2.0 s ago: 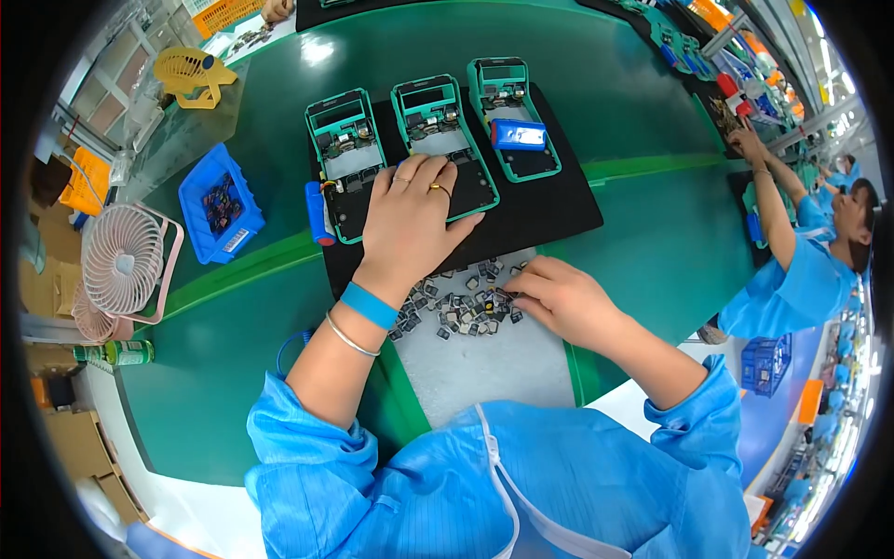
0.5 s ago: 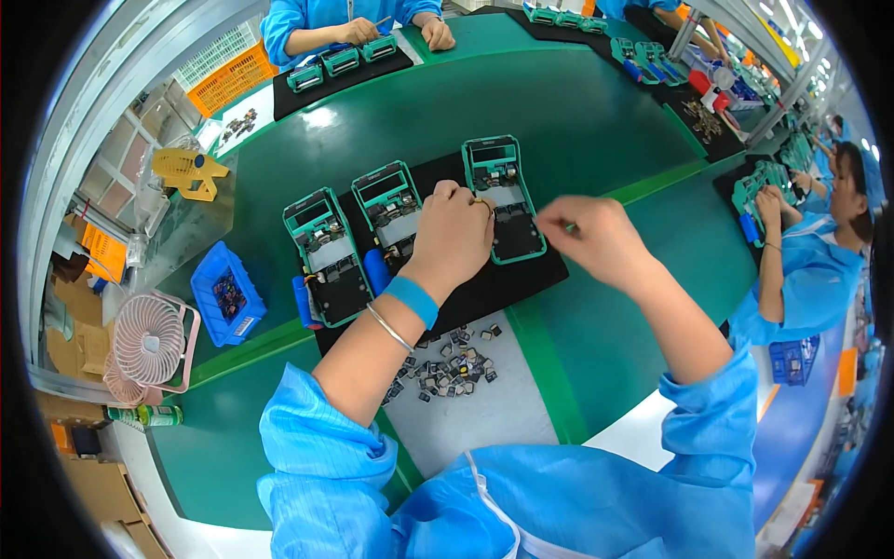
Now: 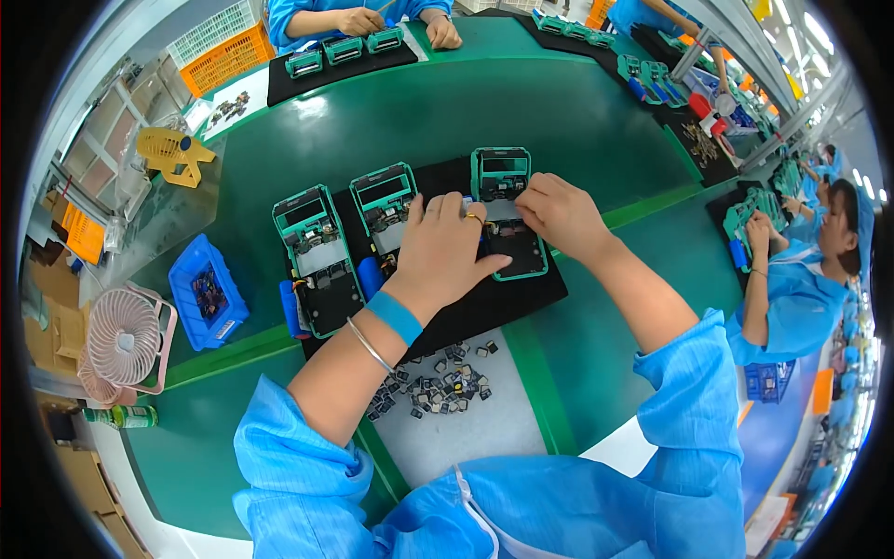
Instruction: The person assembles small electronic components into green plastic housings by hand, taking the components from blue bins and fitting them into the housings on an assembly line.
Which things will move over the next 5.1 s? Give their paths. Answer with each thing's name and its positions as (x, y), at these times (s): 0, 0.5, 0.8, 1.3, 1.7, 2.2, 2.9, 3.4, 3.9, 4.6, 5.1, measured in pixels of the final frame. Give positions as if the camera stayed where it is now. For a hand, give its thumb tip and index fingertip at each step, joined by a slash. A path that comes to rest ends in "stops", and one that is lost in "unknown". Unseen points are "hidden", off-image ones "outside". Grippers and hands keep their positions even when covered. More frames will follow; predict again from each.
black tray with three green housings: (423, 259) (423, 259) (423, 259) (423, 259) (423, 259) (421, 259) (403, 273) (352, 243) (325, 243) (241, 232) (241, 232)
blue battery pack with white label: hidden hidden hidden hidden (454, 235) (454, 235) (450, 233) (388, 215) hidden hidden hidden
left hand: (501, 259)/(474, 213) (516, 276)/(485, 214) (517, 276)/(485, 215) (518, 282)/(487, 217) (478, 286)/(467, 222) (290, 340)/(274, 314) (328, 345)/(328, 298) (333, 367)/(355, 335) (255, 343)/(253, 335) (259, 314)/(253, 310) (229, 303)/(237, 307)
right hand: (527, 212)/(526, 206) (529, 213)/(530, 211) (531, 216)/(529, 212) (531, 199)/(529, 189) (520, 212)/(520, 205) (544, 238)/(547, 224) (594, 294)/(596, 273) (381, 323)/(372, 296) (413, 286)/(401, 260) (294, 297)/(296, 291) (290, 337)/(286, 328)

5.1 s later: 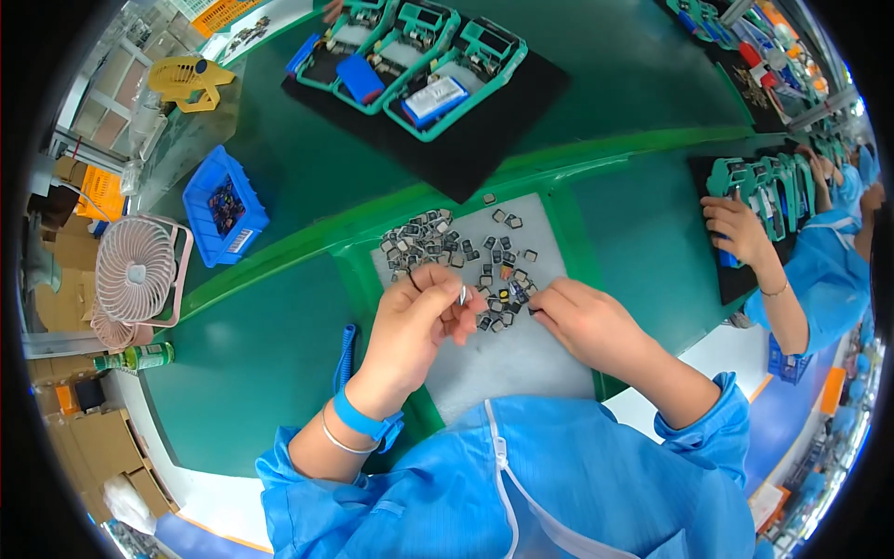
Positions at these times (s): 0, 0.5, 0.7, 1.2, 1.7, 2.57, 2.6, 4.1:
handful of small metal components: (464, 296) (463, 310) (462, 315) (461, 328) (422, 330) hidden hidden (372, 291)
left hand: (456, 284)/(467, 288) (460, 299)/(483, 328) (437, 284)/(440, 331) (440, 295)/(479, 305) (409, 299)/(441, 318) (454, 321)/(464, 339) (445, 313)/(463, 330) (322, 265)/(372, 243)
right hand: (542, 319)/(540, 308) (518, 306)/(512, 289) (520, 296)/(511, 278) (506, 299)/(504, 290) (509, 272)/(508, 261) (499, 266)/(492, 253) (499, 268)/(493, 256) (456, 243)/(450, 228)

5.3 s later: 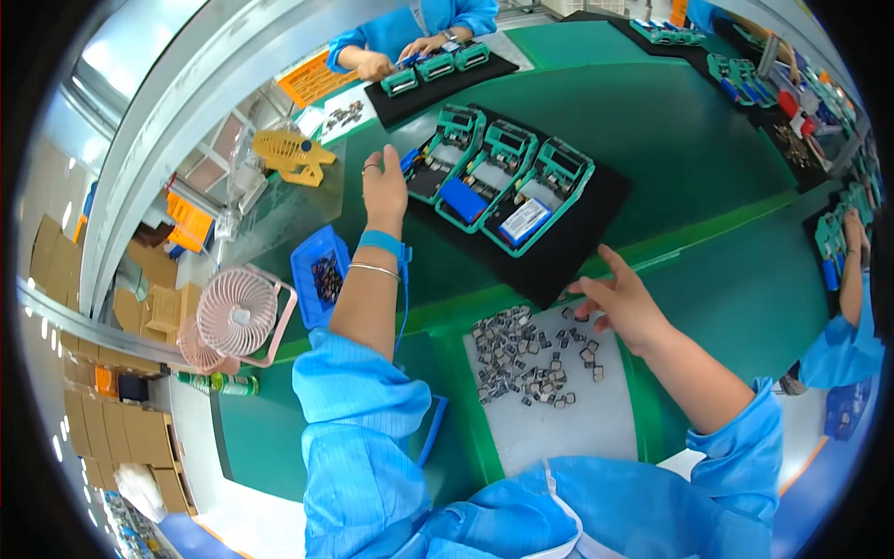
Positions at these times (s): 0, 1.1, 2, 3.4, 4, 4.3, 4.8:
black tray with three green housings: (510, 196) (539, 253) (541, 253) (531, 253) stops
plain blue battery pack: (464, 200) (555, 285) (558, 284) (550, 292) stops
left hand: (389, 147)/(382, 153) (484, 341)/(440, 288) (502, 337)/(483, 290) (510, 335)/(490, 292) stops
right hand: (585, 278)/(606, 248) (609, 365)/(612, 360) (613, 354)/(604, 345) (512, 260)/(509, 256) (509, 260)/(504, 256) (511, 260)/(507, 256) (509, 252)/(506, 245)

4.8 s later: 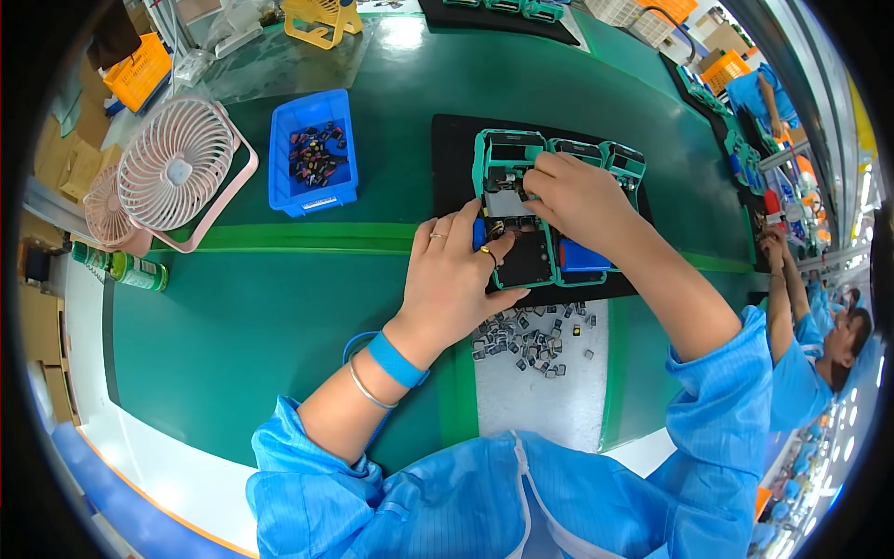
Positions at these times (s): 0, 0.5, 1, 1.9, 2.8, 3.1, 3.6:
plain blue battery pack: (583, 256) (583, 256) (583, 256) (582, 252) (545, 223) (531, 212) (531, 212)
left hand: (511, 289)/(515, 235) (512, 291)/(516, 236) (508, 289)/(508, 234) (585, 269)/(589, 235) (559, 290)/(563, 220) (561, 292)/(566, 235) (567, 291)/(568, 237)
right hand: (537, 203)/(540, 195) (532, 197)/(532, 191) (532, 192)/(533, 184) (586, 352)/(590, 350) (585, 224)/(592, 220) (584, 225)/(588, 220) (591, 226)/(595, 219)

